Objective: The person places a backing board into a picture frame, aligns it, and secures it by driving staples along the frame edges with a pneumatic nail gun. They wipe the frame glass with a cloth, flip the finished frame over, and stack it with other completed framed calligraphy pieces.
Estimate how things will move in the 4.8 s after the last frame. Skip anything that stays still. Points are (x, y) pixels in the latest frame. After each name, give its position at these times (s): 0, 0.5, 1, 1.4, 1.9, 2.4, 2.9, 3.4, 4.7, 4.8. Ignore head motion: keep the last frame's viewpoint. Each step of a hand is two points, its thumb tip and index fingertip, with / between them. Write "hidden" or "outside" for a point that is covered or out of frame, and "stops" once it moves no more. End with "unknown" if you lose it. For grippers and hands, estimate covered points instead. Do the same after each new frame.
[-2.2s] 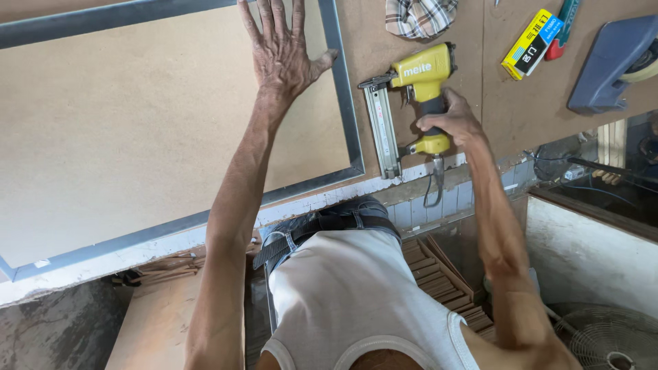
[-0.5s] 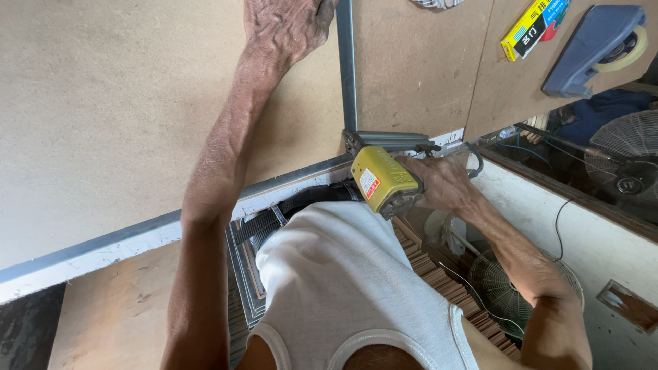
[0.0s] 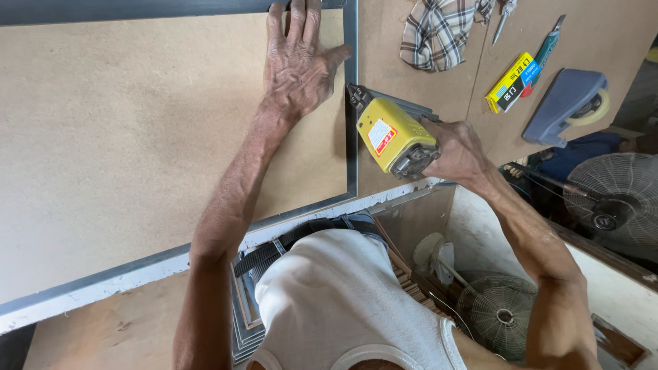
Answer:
yellow pneumatic nail gun: (397, 134) (395, 129) (414, 99) (384, 46) (336, 63) (238, 53) (212, 60) outside outside outside
left hand: (330, 58)/(343, 54) (332, 64)/(346, 55) (280, 48)/outside (16, 60)/outside (27, 65)/outside (35, 59)/outside (45, 59)/outside outside outside outside
right hand: (409, 158)/(414, 130) (411, 148)/(412, 117) (403, 140)/(406, 115) (374, 86)/(375, 59) (323, 112)/(319, 73) (236, 114)/(224, 68) (212, 119)/(203, 77) outside outside outside

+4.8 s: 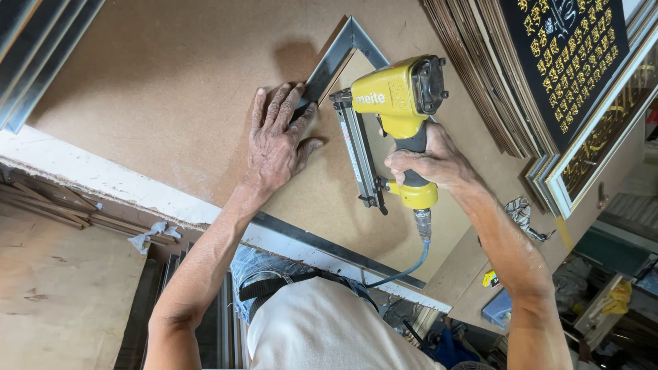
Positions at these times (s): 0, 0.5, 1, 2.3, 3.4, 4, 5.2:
yellow pneumatic nail gun: (399, 121) (358, 188) (344, 199) (390, 290) (425, 321) (435, 323) (472, 279)
white framed calligraphy picture with brown backing: (360, 180) (360, 180) (360, 180) (360, 180) (360, 180) (360, 180) (396, 185)
left hand: (323, 147)/(314, 107) (287, 190)/(275, 161) (284, 188)/(275, 166) (322, 238)/(331, 212) (348, 263)/(361, 239) (380, 271)/(395, 263) (259, 24)/(248, 63)
right hand: (390, 163)/(386, 134) (365, 219)/(357, 188) (356, 226)/(351, 197) (374, 315)/(376, 302) (400, 338)/(401, 318) (408, 338)/(409, 320) (464, 252)/(457, 244)

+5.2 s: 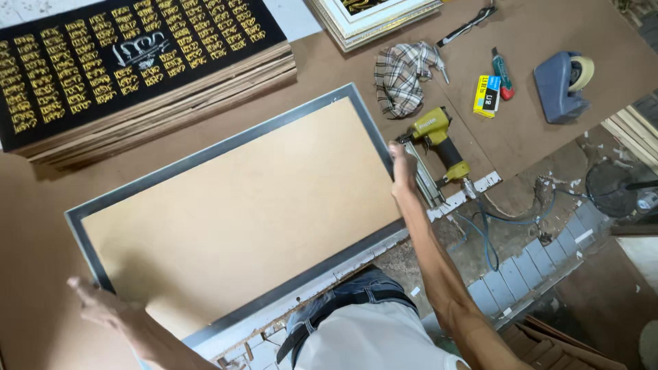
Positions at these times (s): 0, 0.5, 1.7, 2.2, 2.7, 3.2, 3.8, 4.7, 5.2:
white framed calligraphy picture with brown backing: (247, 211) (283, 167) outside outside outside outside outside outside (69, 87)
left hand: (63, 280)/(98, 290) (205, 266)/(221, 255) outside outside outside (313, 24)/(301, 20) (279, 257)/(274, 253) unknown
right hand: (394, 144)/(390, 145) (472, 150)/(472, 152) outside outside outside (379, 11)/(377, 19) (374, 8)/(371, 14) outside unknown

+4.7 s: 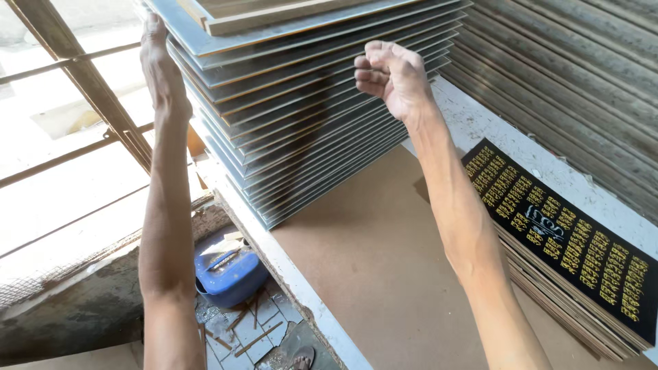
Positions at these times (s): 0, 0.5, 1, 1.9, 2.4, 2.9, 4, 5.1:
picture frame with glass pane: (278, 10) (337, 134) (371, 204) (444, 356) (454, 361) (465, 369) stops
plaid cloth: outside outside outside outside outside outside outside (373, 307)
left hand: (149, 15)/outside (203, 48)/(195, 24) (259, 184)/(223, 147) (341, 276)/(335, 267) (349, 268)/(349, 262) (382, 257)/(377, 252) (365, 261)/(359, 256) (388, 257)/(387, 247)

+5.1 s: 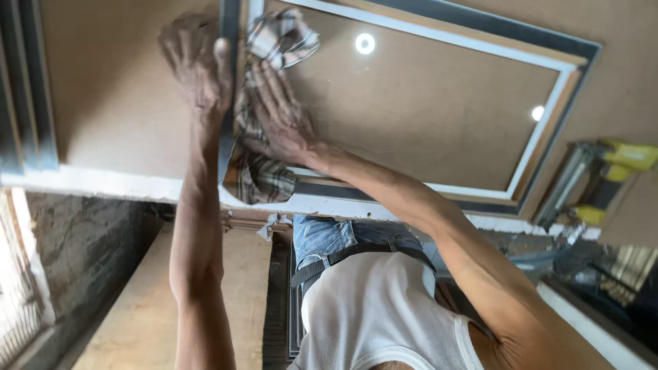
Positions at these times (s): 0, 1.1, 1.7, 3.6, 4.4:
plaid cloth: (265, 108) (292, 72) outside outside outside
backing board with black and gold calligraphy face: hidden hidden outside outside (369, 115)
left hand: (221, 30)/(211, 3) (217, 48)/(208, 30) (191, 28)/(170, 6) outside (234, 42)/(222, 16)
right hand: (238, 142)/(253, 80) (248, 98)/(257, 10) outside outside (501, 169)/(526, 149)

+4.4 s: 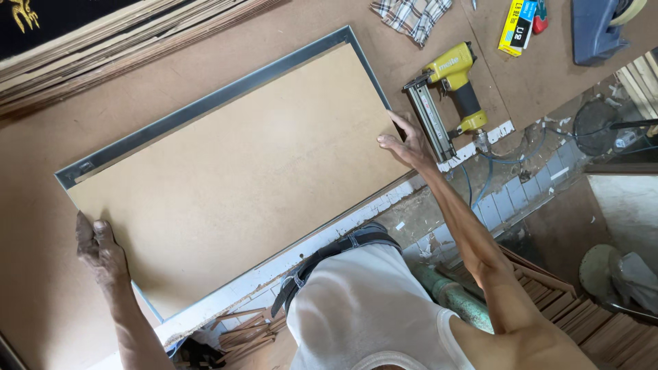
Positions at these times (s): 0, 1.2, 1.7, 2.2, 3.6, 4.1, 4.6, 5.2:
yellow pneumatic nail gun: (452, 87) (452, 87) (452, 87) (452, 87) (455, 88) (447, 158) (447, 175) (446, 171)
picture frame with glass pane: (242, 175) (242, 172) (241, 175) (246, 181) (276, 147) stops
backing board with black and gold calligraphy face: (247, 185) (242, 172) (241, 176) (245, 182) (276, 147) stops
left hand: (100, 220)/(90, 208) (101, 185)/(101, 176) (161, 249)/(126, 242) (206, 281)/(158, 275) (357, 90)/(350, 72) (359, 91)/(360, 81) (359, 91)/(362, 83) (359, 93)/(364, 84)
right hand: (381, 141)/(387, 112) (397, 176)/(398, 137) (372, 119)/(376, 76) (357, 80)/(346, 26) (462, 117)/(443, 103) (481, 184)/(457, 155) (475, 200)/(458, 171) (479, 196)/(458, 167)

